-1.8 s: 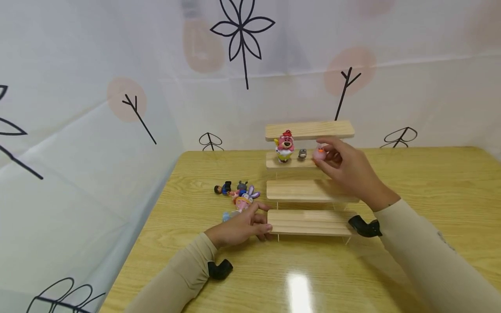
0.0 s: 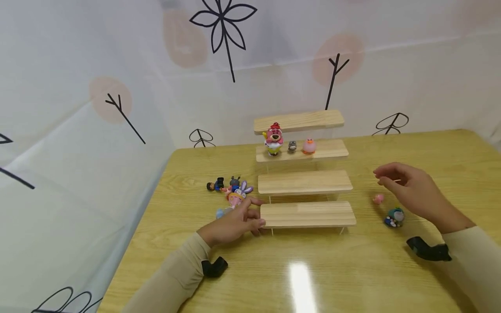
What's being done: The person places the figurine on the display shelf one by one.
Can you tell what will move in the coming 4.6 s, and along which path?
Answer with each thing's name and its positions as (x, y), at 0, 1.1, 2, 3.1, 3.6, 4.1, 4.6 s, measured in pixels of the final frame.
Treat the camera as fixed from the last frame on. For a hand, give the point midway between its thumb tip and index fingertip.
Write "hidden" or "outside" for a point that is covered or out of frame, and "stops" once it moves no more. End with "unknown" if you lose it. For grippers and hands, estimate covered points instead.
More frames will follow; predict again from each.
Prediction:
tiny pink figurine: (379, 200) (379, 200) (377, 200) (376, 194) (374, 186) (371, 183) (371, 179)
right hand: (386, 177) (383, 190) (383, 199) (381, 196) (380, 188) (375, 185) (375, 180)

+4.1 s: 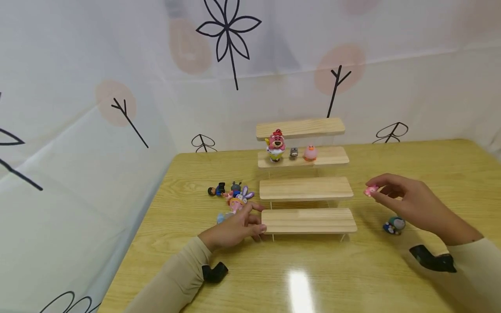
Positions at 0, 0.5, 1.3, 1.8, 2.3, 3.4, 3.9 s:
tiny pink figurine: (371, 190) (371, 186) (363, 171) (351, 158) (339, 153) (329, 150) (328, 151)
right hand: (375, 191) (375, 186) (367, 172) (355, 158) (345, 155) (334, 152) (333, 153)

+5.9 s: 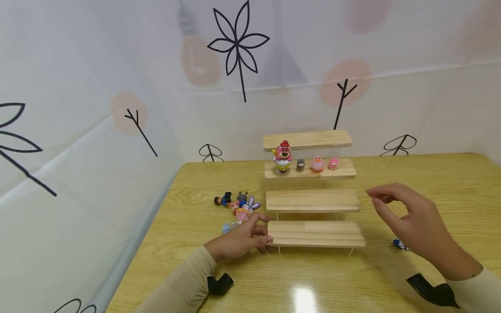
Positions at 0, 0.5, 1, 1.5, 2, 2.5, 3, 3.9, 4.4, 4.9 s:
figurine with teal horned hat: (401, 244) (401, 244) (401, 244) (401, 244) (401, 244) (406, 238) (402, 238) (399, 236) (398, 234) (396, 231)
right hand: (380, 197) (400, 201) (413, 201) (422, 213) (418, 229) (416, 235) (410, 236) (409, 238) (407, 235) (404, 231)

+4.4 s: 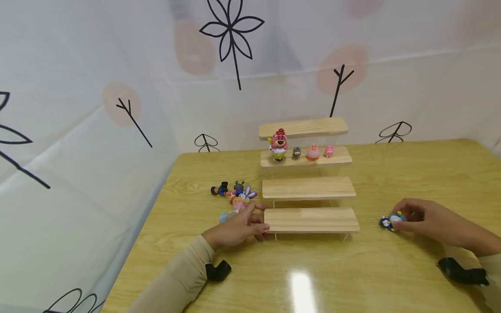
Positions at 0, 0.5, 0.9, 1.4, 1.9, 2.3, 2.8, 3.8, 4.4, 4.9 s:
figurine with teal horned hat: (392, 221) (390, 218) (386, 216) (383, 215) (380, 214) (379, 214) (379, 212) (362, 185) (346, 179) (341, 179)
right hand: (400, 221) (397, 218) (392, 215) (390, 214) (388, 214) (386, 214) (388, 212) (369, 188) (350, 180) (345, 179)

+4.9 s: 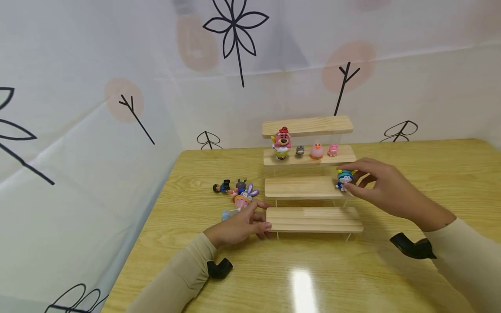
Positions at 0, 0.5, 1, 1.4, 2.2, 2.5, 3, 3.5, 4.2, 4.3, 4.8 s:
left hand: (279, 216) (278, 217) (277, 215) (278, 215) (270, 204) (254, 173) (241, 165) (244, 181) (245, 193) stops
right hand: (349, 179) (351, 180) (375, 188) (365, 212) (366, 235) (364, 235) (368, 235) stops

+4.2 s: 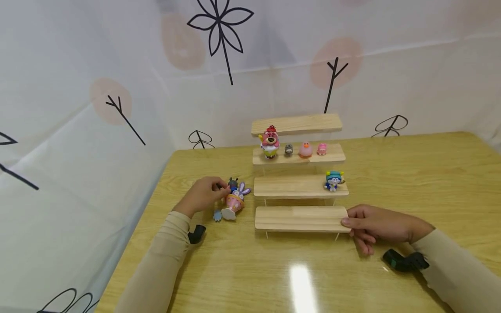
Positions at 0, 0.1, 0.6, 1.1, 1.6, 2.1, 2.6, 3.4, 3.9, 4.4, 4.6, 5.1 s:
pink Piglet figurine: (225, 190) (225, 189) (223, 186) (223, 186) (222, 185) (222, 183) (225, 179) (230, 171) (238, 172) (247, 179) (256, 180) (279, 178)
left hand: (236, 192) (236, 192) (235, 190) (233, 188) (232, 187) (233, 180) (231, 176) (238, 167) (246, 168) (257, 174) (265, 176) (290, 175)

